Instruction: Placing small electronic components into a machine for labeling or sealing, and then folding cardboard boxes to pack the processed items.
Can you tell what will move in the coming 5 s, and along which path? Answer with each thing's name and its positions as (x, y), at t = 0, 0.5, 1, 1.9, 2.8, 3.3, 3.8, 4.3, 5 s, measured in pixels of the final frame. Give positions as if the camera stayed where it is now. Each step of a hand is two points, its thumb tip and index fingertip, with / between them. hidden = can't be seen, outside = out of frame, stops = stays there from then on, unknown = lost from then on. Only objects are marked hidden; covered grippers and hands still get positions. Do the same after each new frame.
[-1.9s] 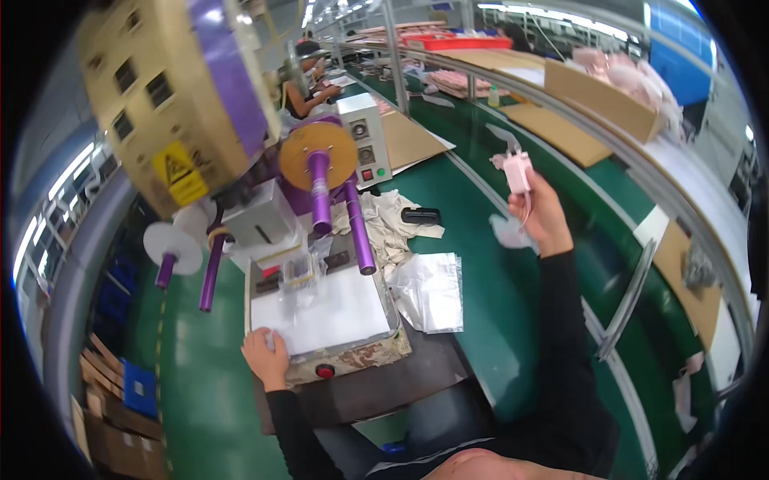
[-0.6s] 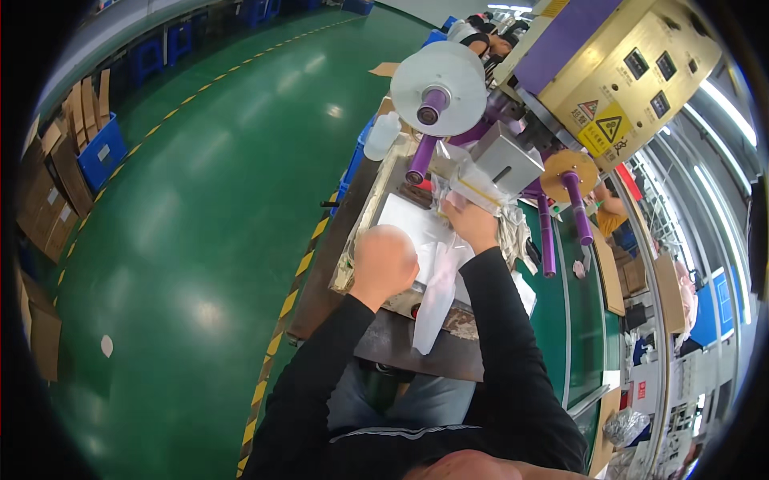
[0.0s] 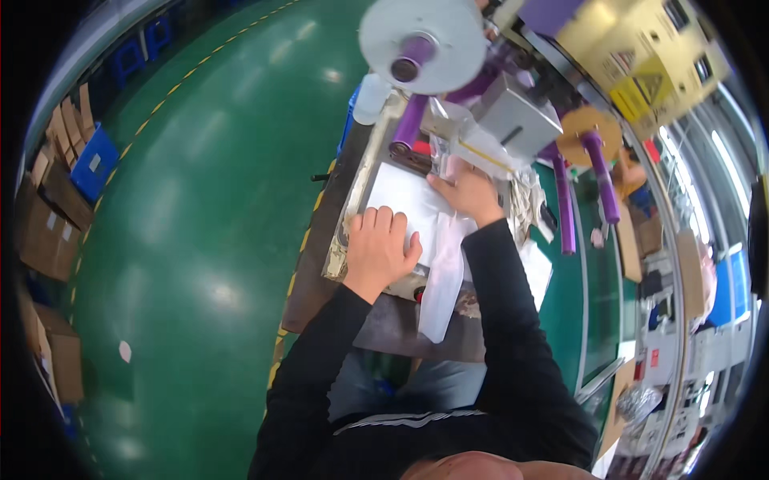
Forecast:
pink power adapter with bagged cable: (452, 168) (472, 182) (472, 182) (456, 166) (470, 208) (577, 407) outside stops
left hand: (413, 236)/(402, 224) (345, 232)/(324, 226) (334, 227)/(322, 221) (417, 203)/(405, 198) (421, 198)/(409, 187) (410, 202)/(397, 194) (403, 200)/(391, 191) (401, 202)/(390, 191) unknown
right hand: (432, 179)/(458, 158) (489, 273)/(511, 263) (475, 324)/(480, 315) (451, 173)/(462, 181) (506, 182)/(491, 176) (622, 396)/(622, 399) (611, 400)/(615, 390) (598, 346)/(596, 294) (591, 316)/(584, 272)

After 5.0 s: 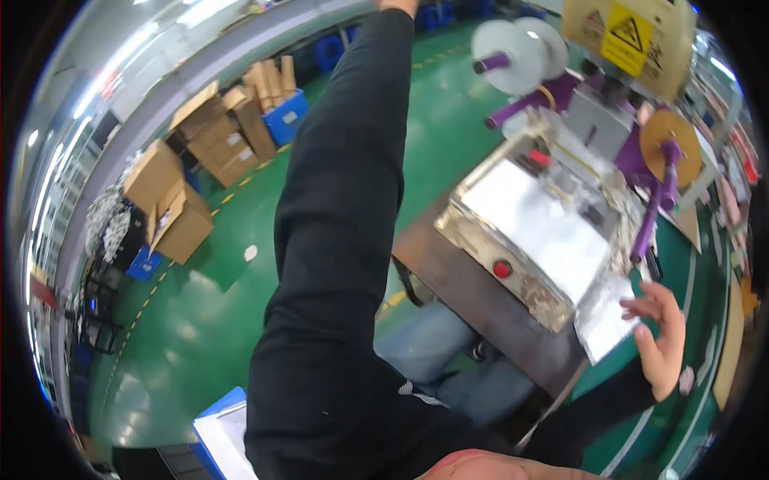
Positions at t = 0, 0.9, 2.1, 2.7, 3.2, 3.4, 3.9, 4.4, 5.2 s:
left hand: outside (525, 69)/(475, 13) (522, 85)/(500, 17) (517, 82)/(501, 17) (515, 80)/(501, 18) (515, 81)/(501, 18) (521, 79)/(493, 14) stops
right hand: (633, 330)/(642, 282) outside outside/(502, 461) outside/(511, 456) outside/(508, 453) (497, 478)/(510, 454) (502, 467)/(510, 447) (500, 463)/(501, 447) (498, 466)/(501, 445)

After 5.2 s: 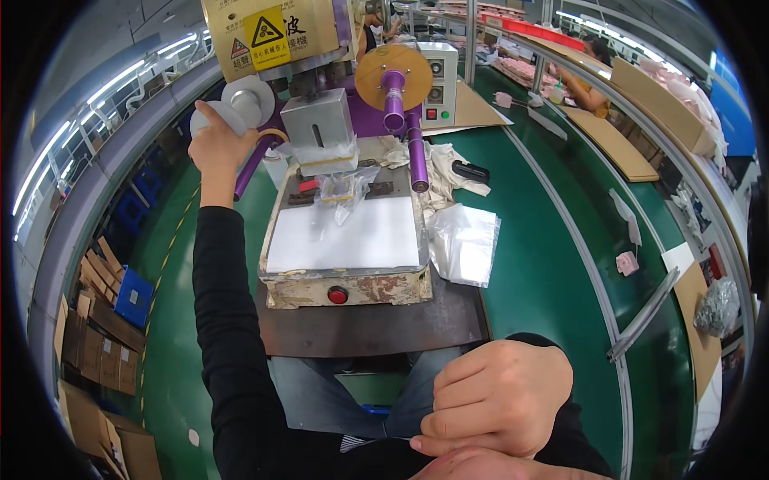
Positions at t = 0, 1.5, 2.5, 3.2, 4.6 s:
pink power adapter with bagged cable: (627, 263) (627, 263) (627, 263) (627, 263) (635, 300)
right hand: (446, 452)/(423, 436) (464, 457)/(442, 437) (423, 437)/(385, 393) (434, 424)/(388, 351) (635, 304)/(637, 286)

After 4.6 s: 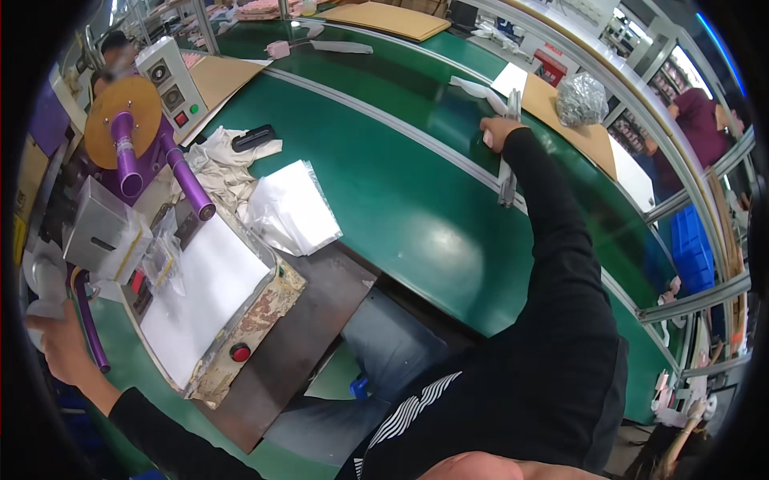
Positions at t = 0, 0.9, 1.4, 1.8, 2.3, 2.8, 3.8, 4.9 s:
pink power adapter with bagged cable: (489, 138) (533, 69) (467, 72) (252, 263) (157, 268) (148, 266) (162, 259) (162, 272)
right hand: (492, 142)/(483, 126) (507, 87)/(509, 60) (532, 86)/(439, 43) (261, 231)/(256, 233) (160, 256)/(169, 234) (154, 262)/(158, 238) (284, 264)/(286, 238) (173, 275)/(182, 266)

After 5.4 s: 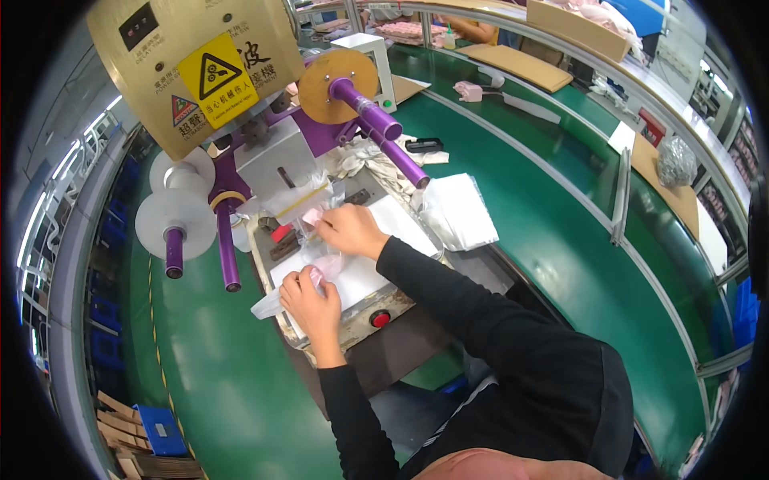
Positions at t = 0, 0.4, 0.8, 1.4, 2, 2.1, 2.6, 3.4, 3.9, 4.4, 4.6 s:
pink power adapter with bagged cable: (314, 218) (379, 241) (675, 207) (656, 226) (681, 217) stops
left hand: (326, 285)/(311, 268) (331, 271)/(295, 261) (315, 264)/(292, 262) (316, 278)/(299, 272) (314, 292)/(297, 281) (316, 292)/(299, 282) (303, 280)/(293, 282) (303, 268)/(293, 271) (302, 268)/(291, 271) (299, 270)/(289, 272) (296, 269)/(284, 273)
right hand: (320, 227)/(331, 231) (392, 223)/(390, 243) (692, 204)/(688, 211) (656, 220)/(658, 216) (664, 266)/(646, 336) (657, 265)/(644, 322) (662, 201)/(623, 279) (642, 237)/(578, 345) (633, 221)/(585, 330) (605, 282)/(566, 334) (587, 319)/(538, 357)

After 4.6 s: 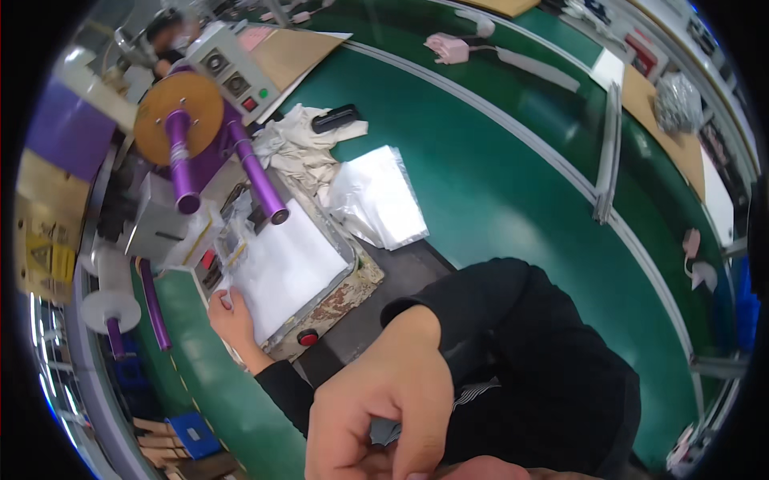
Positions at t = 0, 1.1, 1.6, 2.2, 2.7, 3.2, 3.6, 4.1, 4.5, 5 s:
right hand: outside (387, 476)/(332, 466) (360, 412)/(337, 396) (295, 196)/(297, 195) (288, 208)/(286, 217) (542, 440)/outside (571, 418)/outside (554, 410)/outside (538, 416)/outside (494, 382)/(418, 372)

